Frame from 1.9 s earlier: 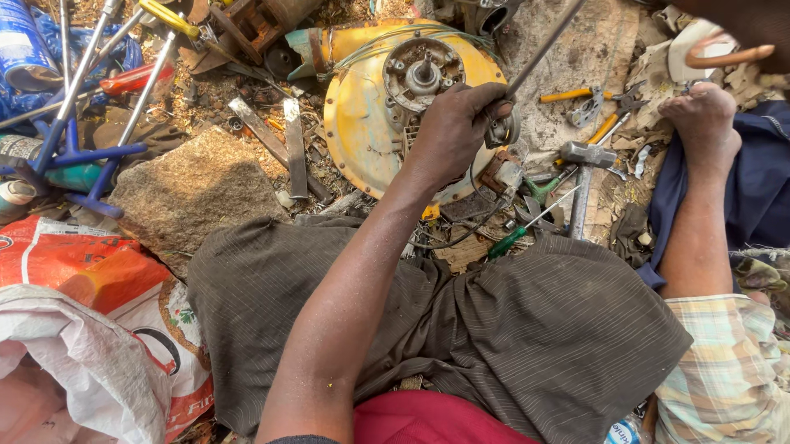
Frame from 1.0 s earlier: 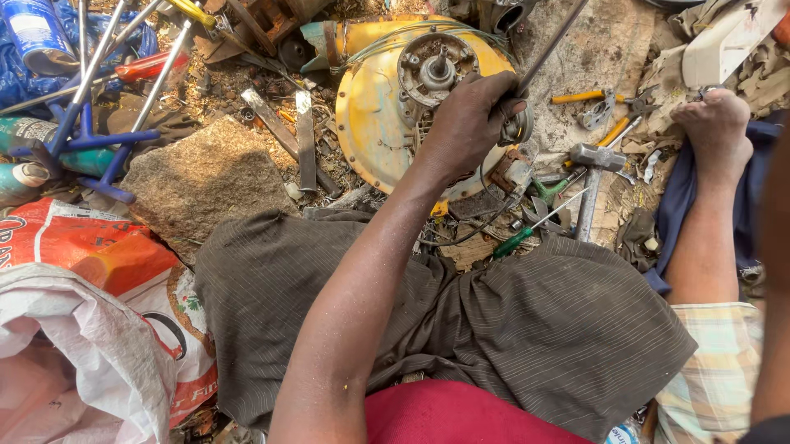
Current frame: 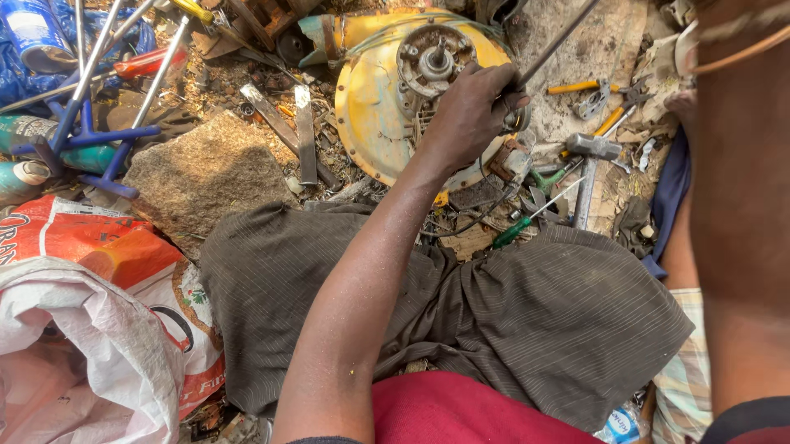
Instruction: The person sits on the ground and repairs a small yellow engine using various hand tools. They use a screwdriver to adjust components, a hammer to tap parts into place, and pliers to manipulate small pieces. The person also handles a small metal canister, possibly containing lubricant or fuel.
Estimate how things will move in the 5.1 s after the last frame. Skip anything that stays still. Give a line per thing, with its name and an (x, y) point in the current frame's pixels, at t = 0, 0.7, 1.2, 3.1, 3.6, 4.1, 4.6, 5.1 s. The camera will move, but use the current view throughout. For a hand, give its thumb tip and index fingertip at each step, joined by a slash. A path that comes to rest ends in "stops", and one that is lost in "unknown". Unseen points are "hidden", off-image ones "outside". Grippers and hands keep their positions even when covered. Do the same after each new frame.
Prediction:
blue T-handle socket wrench: (562, 33) (541, 37) (529, 32) (489, 29) (501, 27) (484, 10) (597, 135) (511, 147)
left hand: (530, 96)/(513, 95) (528, 94)/(507, 96) (523, 92)/(509, 91) (459, 116)/(457, 109) (467, 119)/(460, 107) (458, 121)/(457, 98) (459, 128)/(453, 107) (457, 124)/(465, 105)

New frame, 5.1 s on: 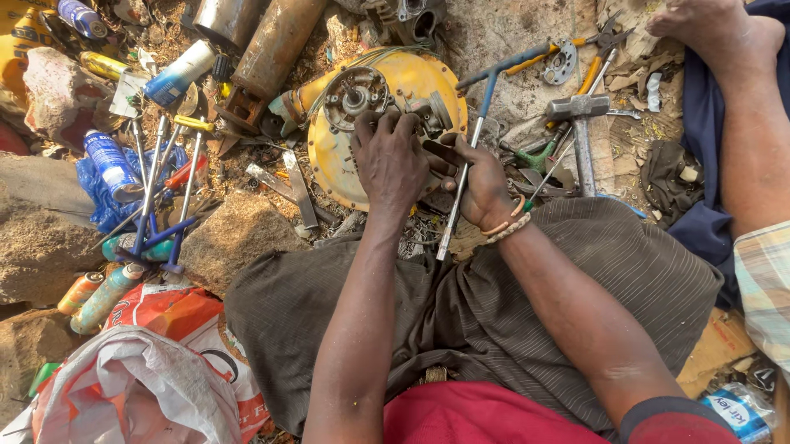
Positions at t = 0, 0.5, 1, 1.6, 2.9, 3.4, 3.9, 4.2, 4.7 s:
blue T-handle socket wrench: (475, 139) (472, 143) (479, 137) (545, 85) (655, 73) (365, 171) (146, 227) (169, 150) (169, 150)
left hand: (411, 138)/(411, 120) (411, 130)/(409, 118) (384, 139)/(375, 133) (97, 396)/(73, 403) (432, 98)/(416, 80) (243, 195)/(255, 194) (124, 256)/(134, 256) (247, 178)/(225, 172) (422, 115)/(390, 103)
right hand: (463, 134)/(446, 137) (461, 134)/(445, 137) (465, 131)/(458, 138) (544, 82)/(512, 104) (652, 78)/(648, 80) (528, 111)/(538, 77) (568, 138)/(579, 127) (526, 157)/(529, 143) (529, 145)/(538, 137)

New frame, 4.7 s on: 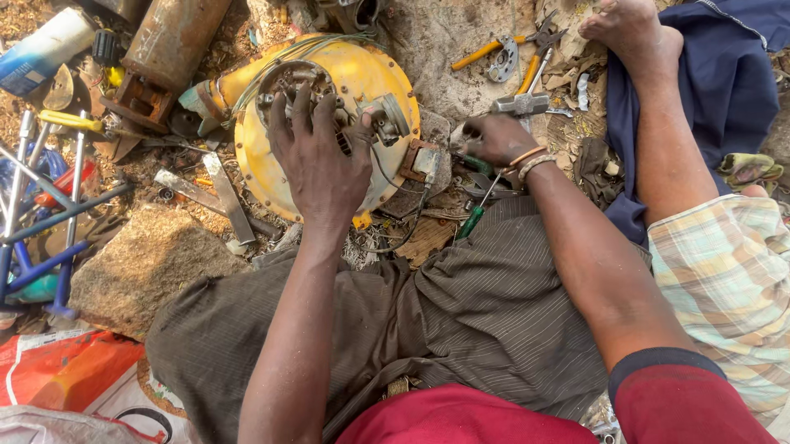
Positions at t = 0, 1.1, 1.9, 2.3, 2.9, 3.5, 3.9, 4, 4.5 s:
steel hammer: (522, 111) (415, 144) (503, 88) (531, 87) (497, 92) (386, 143) (399, 134) (386, 161) (387, 187)
left hand: (368, 118)/(331, 102) (296, 99)/(270, 75) (334, 98)/(272, 62) (338, 119)/(301, 65) (374, 172)/(358, 172) (303, 96)/(286, 77) (310, 98)/(292, 77) (312, 94)/(293, 74) (312, 89)/(285, 76)
right hand: (468, 142)/(475, 133) (424, 164)/(440, 162) (488, 97)/(489, 104) (509, 83)/(510, 89) (493, 92)/(483, 108) (379, 176)/(389, 153) (394, 166)/(403, 147) (391, 191)/(393, 160) (404, 215)/(404, 172)

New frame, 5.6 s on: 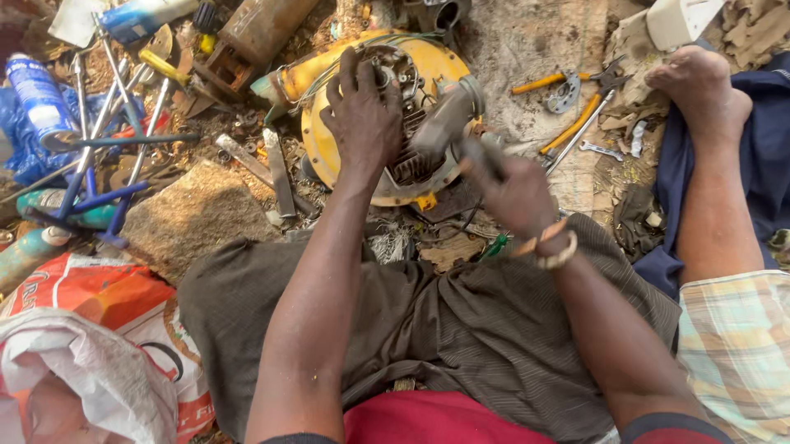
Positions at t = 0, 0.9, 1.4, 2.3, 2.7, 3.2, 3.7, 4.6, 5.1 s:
steel hammer: (462, 138) (466, 128) (481, 91) (486, 78) (605, 88) (479, 187) (539, 120) (578, 46) (594, 70)
left hand: (395, 86)/(368, 68) (402, 61)/(380, 51) (391, 70)/(383, 56) (388, 69)/(377, 53) (386, 46)/(341, 34) (363, 55)/(358, 52) (362, 60)/(360, 56) (368, 56)/(360, 45) (365, 56)/(359, 46)
right hand: (449, 175)/(458, 147) (469, 162)/(482, 159) (484, 137)/(496, 132) (490, 121)/(498, 118) (558, 113)/(549, 128) (482, 198)/(477, 179) (504, 153)/(499, 138) (544, 95)/(536, 103) (563, 113)/(581, 103)

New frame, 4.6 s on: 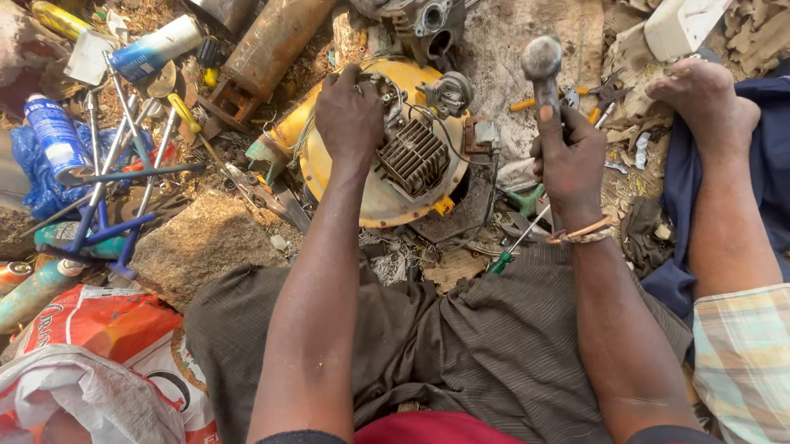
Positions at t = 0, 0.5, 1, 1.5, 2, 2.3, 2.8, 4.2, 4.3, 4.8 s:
steel hammer: (546, 96) (576, 104) (572, 164) stops
small metal carburetor: (448, 94) (448, 94) (445, 96) (433, 125) (560, 223) (637, 368) (648, 344) (579, 251) (592, 259) (596, 223)
small yellow plastic piece: hidden hidden hidden hidden (529, 175) (515, 232) (507, 247) (503, 230) (504, 227) (372, 228)
left hand: (364, 83)/(356, 72) (361, 82)/(355, 73) (364, 91)/(360, 82) (364, 119)/(358, 100) (365, 95)/(350, 75) (504, 256)/(489, 203) (505, 263)/(514, 220) (515, 232)/(490, 243) (504, 222)/(494, 249) (398, 225)/(379, 230)
right hand: (539, 115)/(533, 122) (562, 129)/(580, 118) (452, 55)/(454, 90) (439, 106)/(447, 132) (607, 153)/(547, 139) (590, 238)/(552, 165) (559, 214)/(513, 191) (547, 163)/(534, 167) (554, 171)/(539, 171) (598, 141)/(557, 150)

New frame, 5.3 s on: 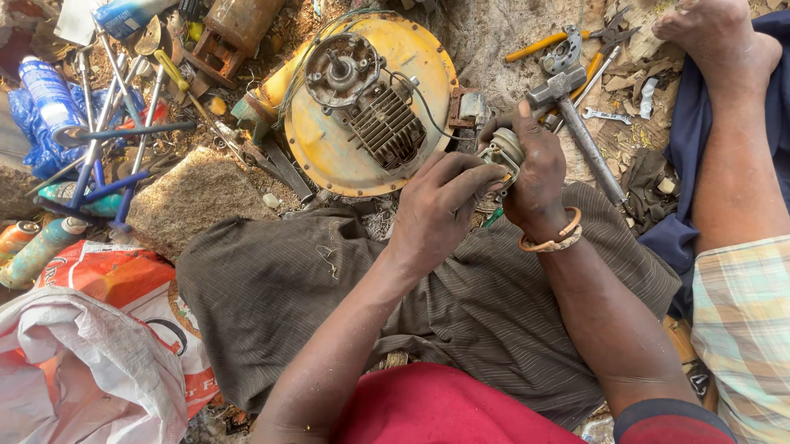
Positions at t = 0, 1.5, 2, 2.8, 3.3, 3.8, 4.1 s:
small metal carburetor: (500, 160) (415, 189) (363, 216) (191, 205) (209, 200) (215, 194) (224, 184)
yellow-handled pliers: (589, 48) (589, 48) (589, 48) (589, 48) (601, 51) (605, 55) outside
left hand: (486, 188)/(499, 166) (384, 176)/(391, 162) (327, 187)/(368, 186) (142, 201)/(181, 174) (163, 190)/(208, 177) (170, 183)/(211, 164) (179, 174)/(218, 154)
right hand: (532, 106)/(487, 136) (420, 211)/(423, 173) (490, 143)/(499, 105) (693, 14)/(687, 12) (596, 76)/(609, 79) (592, 70)/(639, 51) outside

